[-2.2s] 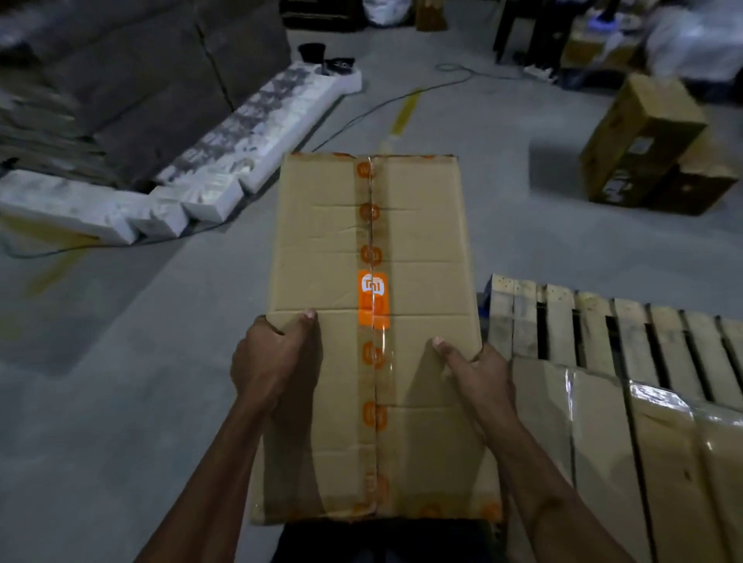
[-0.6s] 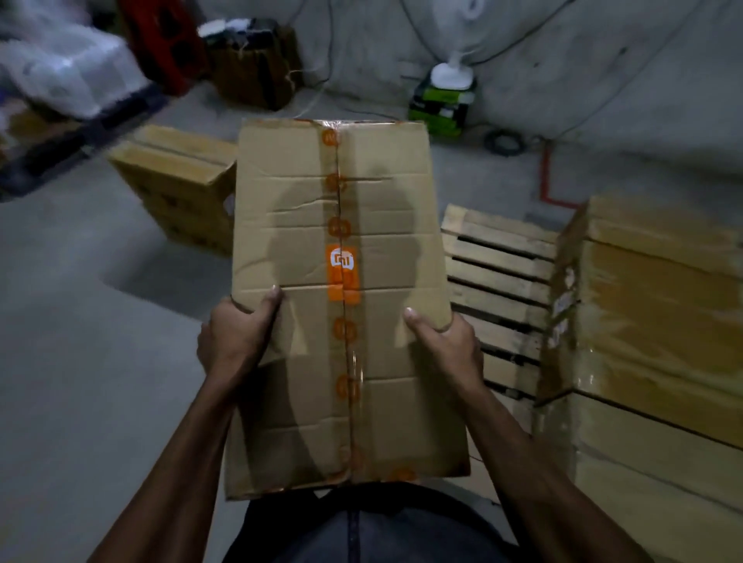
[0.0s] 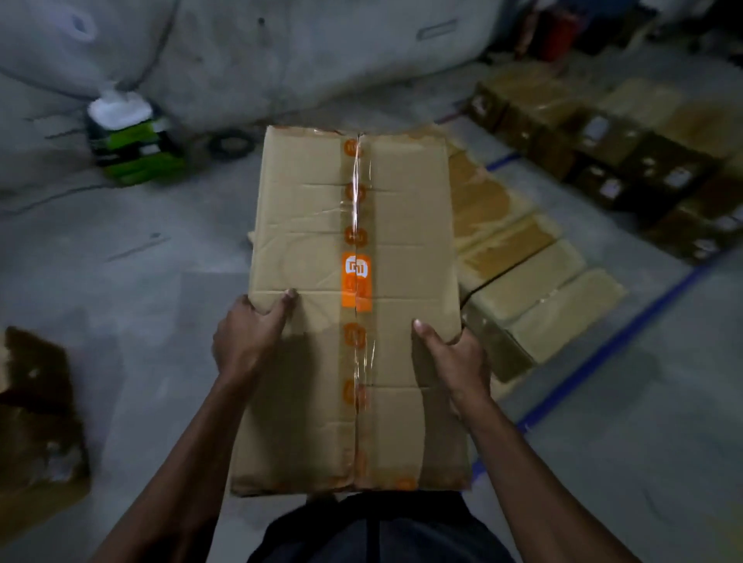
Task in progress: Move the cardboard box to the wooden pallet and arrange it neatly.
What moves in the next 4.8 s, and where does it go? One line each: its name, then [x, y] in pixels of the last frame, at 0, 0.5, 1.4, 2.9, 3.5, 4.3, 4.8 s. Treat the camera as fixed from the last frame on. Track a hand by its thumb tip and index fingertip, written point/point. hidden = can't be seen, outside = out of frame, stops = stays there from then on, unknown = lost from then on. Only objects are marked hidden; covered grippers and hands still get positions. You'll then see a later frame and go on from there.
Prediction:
cardboard box with orange logo tape: [355, 308] [445, 337] [421, 373] [435, 377] stops
left hand: [289, 288]/[263, 307] [410, 288]/[375, 303] [410, 338]/[391, 337] [418, 348]/[406, 343] stops
right hand: [416, 320]/[437, 324] [501, 374]/[513, 385] [435, 404]/[438, 425] [445, 407]/[448, 418] [447, 411]/[450, 422] [446, 407]/[448, 422] [445, 408]/[456, 425]

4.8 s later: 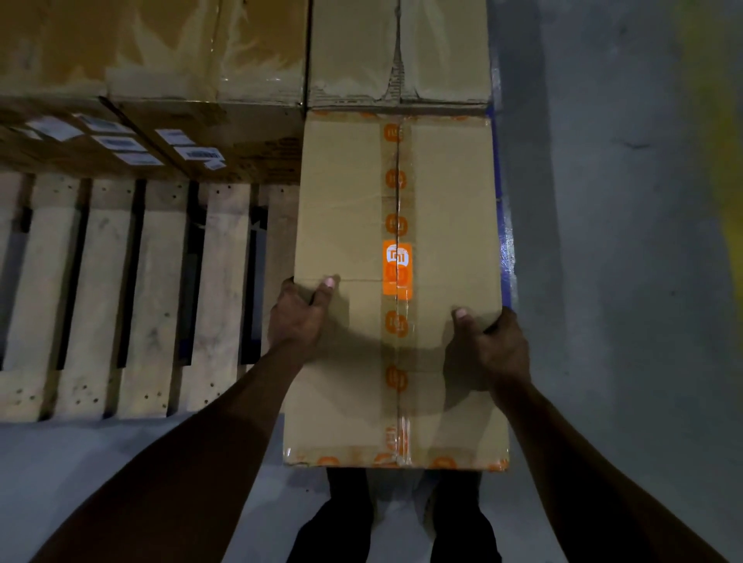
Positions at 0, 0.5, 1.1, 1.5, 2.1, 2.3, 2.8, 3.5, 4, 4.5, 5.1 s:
left hand: [333, 274]/[307, 284] [336, 294]/[289, 272] [334, 465]/[290, 408] [315, 459]/[293, 414] [318, 452]/[292, 406] [315, 454]/[293, 406] [299, 506]/[273, 459] [549, 510]/[427, 398] outside outside outside
right hand: [459, 308]/[483, 304] [444, 333]/[488, 302] [436, 479]/[479, 412] [463, 466]/[474, 409] [467, 464]/[471, 410] [465, 461]/[471, 408] [445, 528]/[458, 474] outside outside outside outside

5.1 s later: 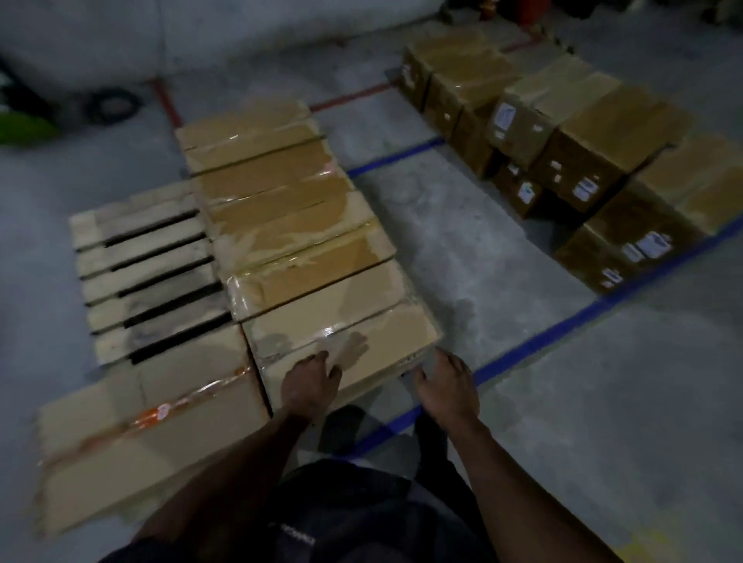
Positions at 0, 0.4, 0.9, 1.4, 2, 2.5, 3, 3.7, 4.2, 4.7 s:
pale cardboard box with torn seam: [344, 333] [344, 333] [344, 333] [352, 331] [346, 330] [345, 330] [346, 330] [346, 333] [338, 349] [338, 349]
left hand: [338, 364]/[325, 353] [312, 339]/[295, 341] [258, 350]/[252, 351] [263, 348]/[246, 337] [269, 362]/[257, 360] [288, 398]/[273, 412] [293, 398]/[279, 413] [279, 412]/[282, 417] [236, 428]/[257, 425] [236, 428]/[263, 427]
right hand: [416, 365]/[434, 347] [386, 332]/[391, 310] [318, 386]/[327, 395] [310, 394]/[318, 407] [345, 376]/[348, 384] [399, 334]/[421, 309] [400, 332]/[424, 306] [358, 360]/[359, 336] [210, 364]/[203, 329] [207, 373]/[205, 338]

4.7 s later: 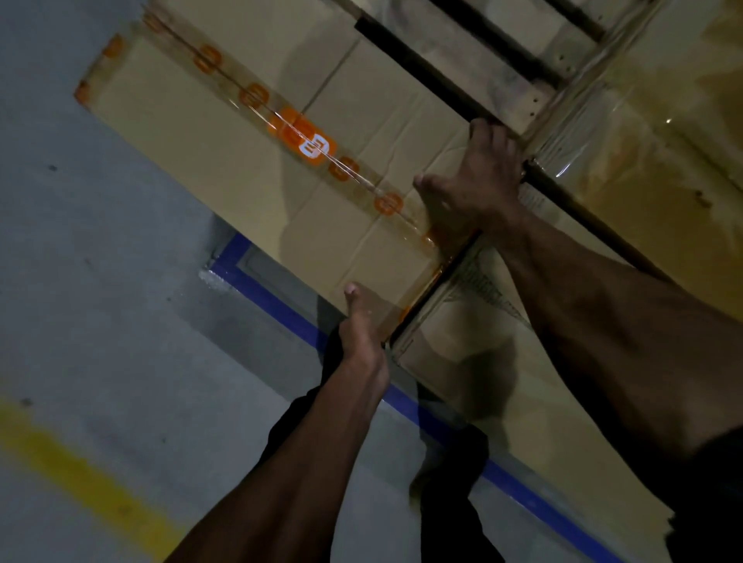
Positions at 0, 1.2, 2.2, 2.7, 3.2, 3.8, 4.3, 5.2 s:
cardboard box with orange logo tape: [296, 137] [300, 146] [310, 91] stops
left hand: [353, 279]/[370, 303] [397, 300]/[394, 313] outside unknown
right hand: [418, 173]/[475, 122] [427, 182]/[483, 130] outside outside outside outside outside outside

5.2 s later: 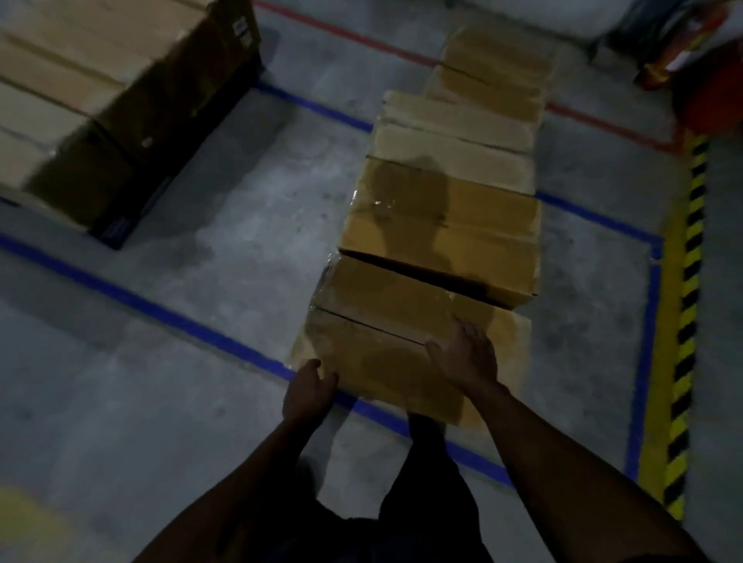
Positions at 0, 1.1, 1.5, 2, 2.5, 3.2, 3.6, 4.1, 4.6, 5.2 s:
brown cardboard box with clear tape: [409, 342] [393, 359] [357, 374] [197, 378] outside outside outside outside outside outside
left hand: [335, 369]/[319, 365] [392, 376]/[395, 384] [331, 389]/[335, 411] [59, 475]/[75, 506] outside outside outside outside outside outside
right hand: [427, 337]/[454, 313] [427, 319]/[427, 294] [404, 343]/[400, 315] [258, 364]/[254, 300] outside outside outside outside outside outside

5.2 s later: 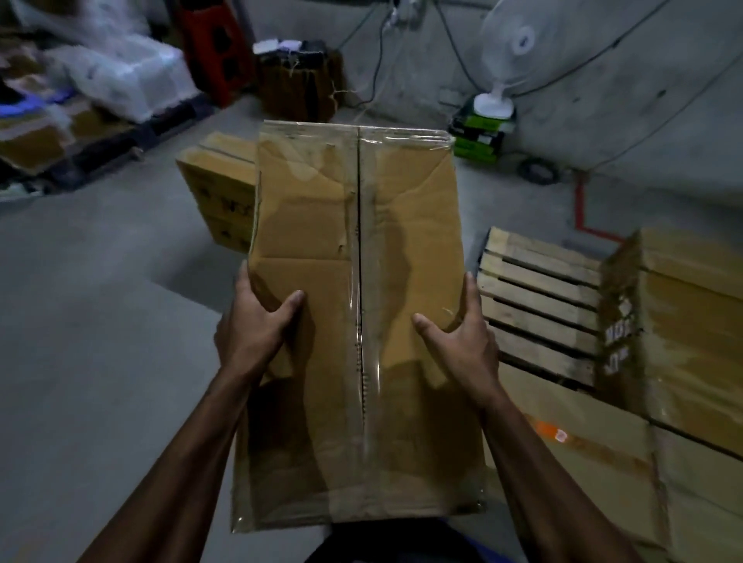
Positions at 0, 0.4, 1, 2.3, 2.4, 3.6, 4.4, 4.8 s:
brown cardboard box with clear tape: [360, 319] [369, 192] [435, 146] [560, 225] [559, 235] [546, 328] stops
left hand: [304, 288]/[249, 257] [334, 158]/[301, 124] [431, 117]/[431, 90] [582, 208]/[594, 202] [579, 219]/[591, 213] [553, 310]/[566, 298] [557, 318]/[571, 306] [555, 316]/[572, 303]
right hand: [414, 313]/[473, 270] [410, 188]/[461, 170] [461, 153]/[512, 157] [566, 237]/[572, 261] [561, 249]/[565, 269] [536, 344]/[536, 370] [542, 347]/[558, 373] [531, 345]/[546, 372]

